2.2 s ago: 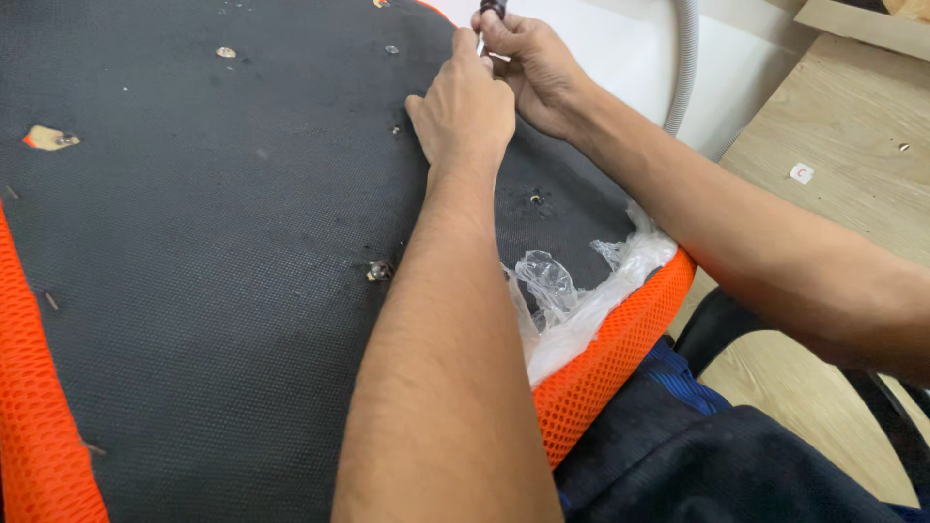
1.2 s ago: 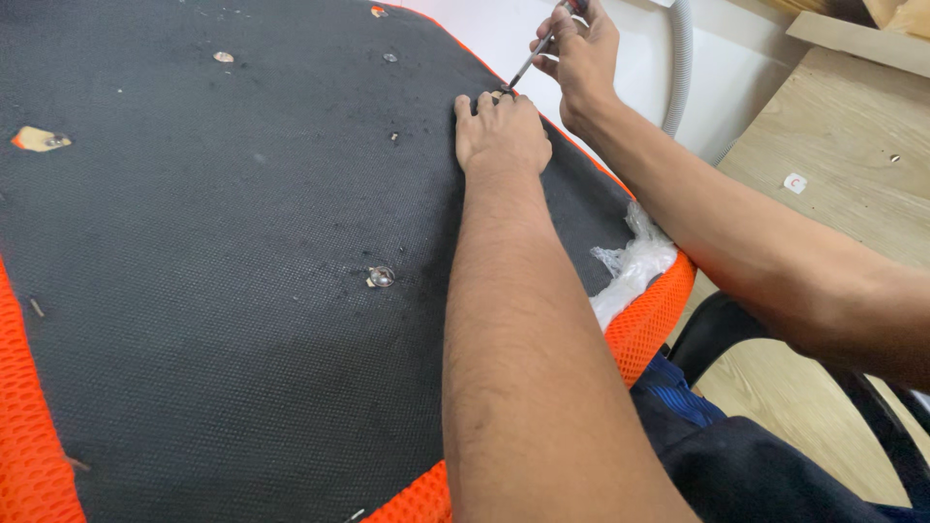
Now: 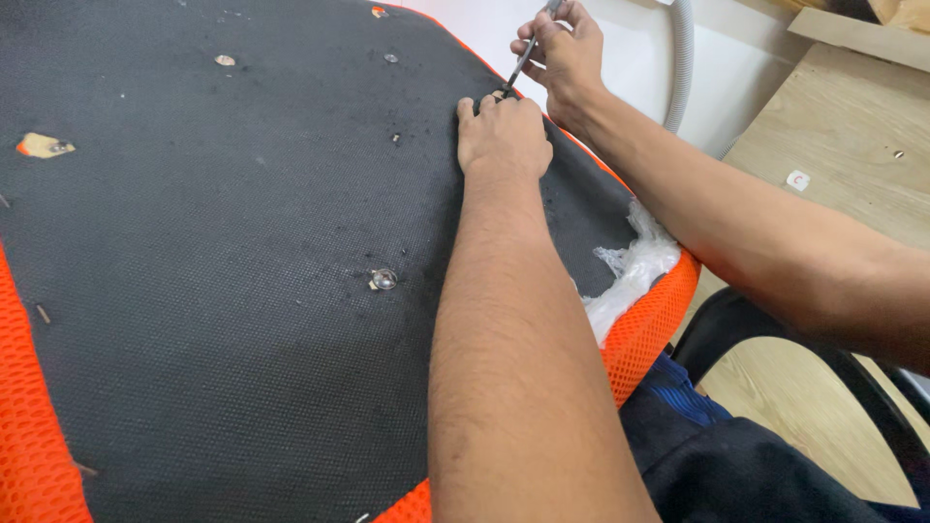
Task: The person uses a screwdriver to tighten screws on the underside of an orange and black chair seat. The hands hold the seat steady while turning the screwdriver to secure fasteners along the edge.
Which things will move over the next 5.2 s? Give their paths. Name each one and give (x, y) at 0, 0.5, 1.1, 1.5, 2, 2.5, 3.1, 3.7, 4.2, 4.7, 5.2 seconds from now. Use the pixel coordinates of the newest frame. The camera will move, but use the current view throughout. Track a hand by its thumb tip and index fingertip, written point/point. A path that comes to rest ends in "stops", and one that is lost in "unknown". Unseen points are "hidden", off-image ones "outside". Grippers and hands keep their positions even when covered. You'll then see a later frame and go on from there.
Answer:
red and black screwdriver: (552, 9) (559, 9) outside outside outside outside (554, 1) (550, 1) (557, 1) outside (560, 7)
left hand: (535, 140)/(527, 128) (531, 134)/(526, 124) (529, 135)/(523, 125) (525, 134)/(520, 125) (526, 131)/(521, 123) (529, 129)/(522, 123) (528, 128)/(521, 126) (517, 107)/(512, 97) (527, 110)/(520, 100) (525, 105)/(516, 98) (523, 88)/(514, 92)
right hand: (539, 15)/(542, 19) (526, 28)/(532, 34) (524, 37)/(513, 30) (525, 40)/(517, 42) (521, 32)/(516, 45) (528, 36)/(516, 46) (532, 42)/(520, 46) (515, 38)/(518, 40) (523, 41)/(520, 48) (507, 43)/(502, 50) (532, 59)/(527, 60)

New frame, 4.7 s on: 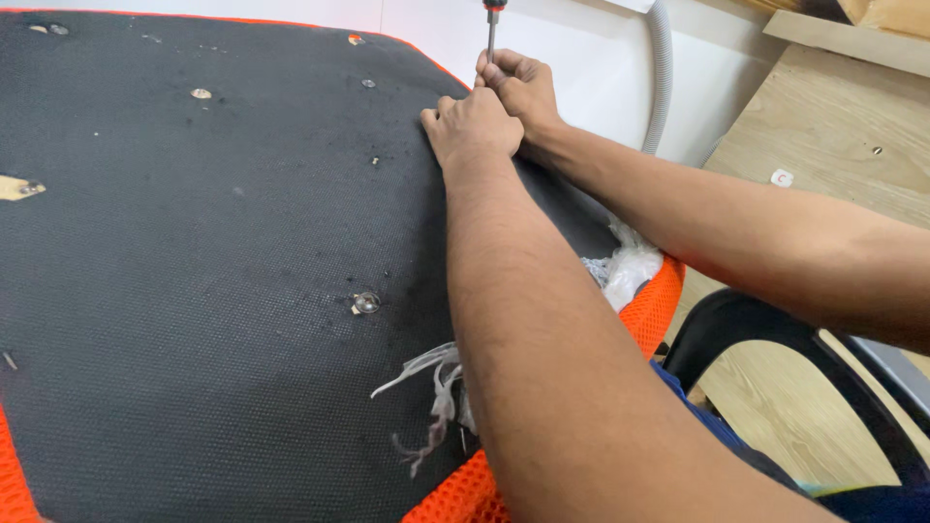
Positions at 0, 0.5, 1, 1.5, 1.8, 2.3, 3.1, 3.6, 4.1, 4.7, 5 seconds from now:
red and black screwdriver: (493, 16) (529, 26) (511, 35) (521, 39) (506, 35) (511, 31) (514, 31) (519, 32) (515, 35) (500, 34) (519, 34)
left hand: (502, 123)/(493, 116) (499, 106)/(491, 111) (494, 104)/(482, 111) (496, 106)/(492, 116) (487, 105)/(477, 111) (492, 92)/(486, 112) (491, 102)/(485, 113) (493, 103)/(494, 117) (495, 102)/(491, 112) (490, 100)/(487, 113) (500, 110)/(492, 115)
right hand: (481, 64)/(476, 70) (506, 77)/(501, 79) (497, 70)/(494, 76) (506, 72)/(495, 77) (488, 71)/(489, 75) (499, 62)/(485, 67) (496, 63)/(490, 72) (504, 65)/(494, 71) (505, 67)/(491, 74) (490, 67)/(496, 74) (504, 66)/(492, 68)

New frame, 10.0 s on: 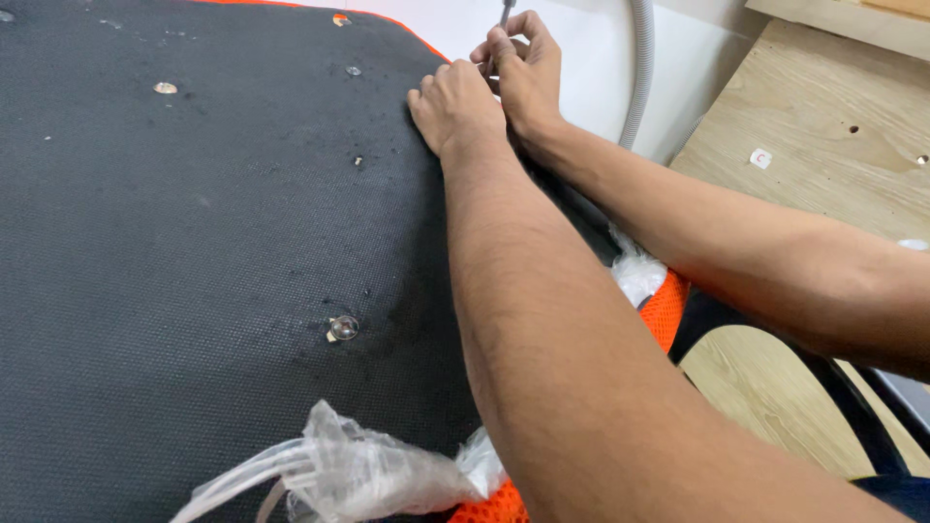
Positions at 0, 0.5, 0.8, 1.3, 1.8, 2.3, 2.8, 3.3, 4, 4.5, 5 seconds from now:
red and black screwdriver: (507, 9) (514, 10) (529, 11) (490, 17) (491, 14) (504, 17) (394, 21) (443, 42) (450, 56) stops
left hand: (479, 89)/(475, 88) (478, 90)/(476, 89) (480, 92)/(478, 94) (474, 79)/(473, 87) (481, 89)/(475, 85) (484, 29)/(465, 27) (431, 26)/(416, 45) (456, 83)/(428, 79) (462, 94)/(438, 87) stops
right hand: (495, 30)/(495, 37) (506, 27)/(493, 48) (510, 33)/(492, 48) (485, 34)/(482, 43) (489, 32)/(478, 48) (496, 28)/(483, 49) (458, 39)/(454, 66) (467, 96)/(474, 85) (469, 88)/(477, 83) (465, 93)/(472, 85) (476, 91)/(467, 84)

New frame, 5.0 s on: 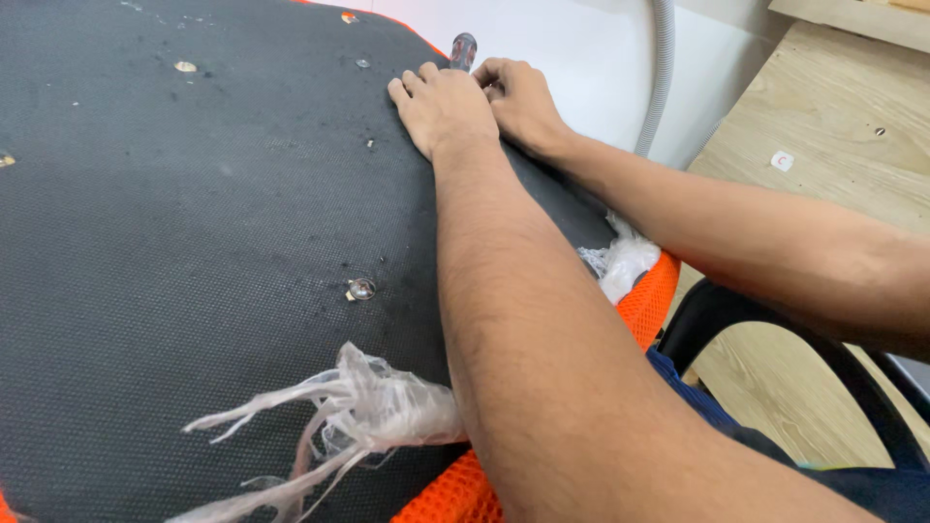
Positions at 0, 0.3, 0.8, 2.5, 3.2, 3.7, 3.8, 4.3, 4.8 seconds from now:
red and black screwdriver: (461, 60) (460, 60) (458, 57) outside (424, 47) (453, 70) (455, 71) (464, 76) (464, 75)
orange and black chair seat: (276, 202) (276, 202) (276, 202) (274, 201) (257, 203) (234, 215) stops
small dark screw: hidden hidden (506, 79) (505, 110) (481, 118) (492, 193) (492, 200) (484, 207) (491, 215)
left hand: (469, 97)/(450, 94) (470, 101)/(451, 97) (461, 92)/(449, 91) (7, 58)/outside (403, 61)/(416, 75) (463, 110)/(467, 102) (464, 111)/(471, 98) (467, 113)/(481, 102) (466, 113)/(480, 101)
right hand: (485, 93)/(476, 87) (483, 90)/(480, 85) (505, 73)/(493, 72) (510, 95)/(506, 117) (476, 99)/(468, 110) (496, 207)/(485, 200) (496, 211)/(499, 205) (491, 221)/(499, 212) (492, 225)/(495, 215)

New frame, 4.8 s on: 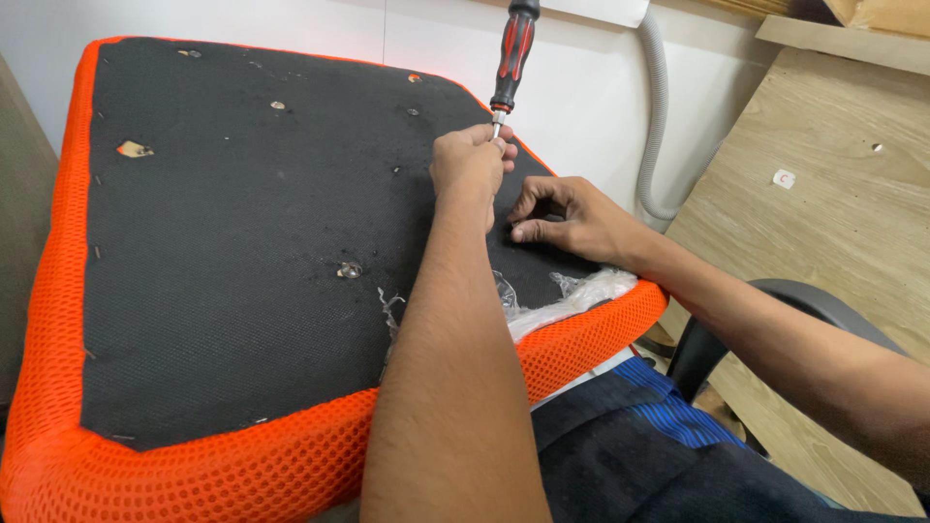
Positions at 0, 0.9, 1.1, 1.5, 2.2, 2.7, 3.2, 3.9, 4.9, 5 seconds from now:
right hand: (514, 233)/(519, 226) (508, 237)/(514, 223) (514, 232)/(516, 226) (509, 245)/(511, 227) (505, 243)/(510, 226) (503, 236)/(522, 232) (506, 235)/(511, 225) (509, 235)/(515, 226) (509, 260)/(511, 238) (513, 256)/(512, 239)

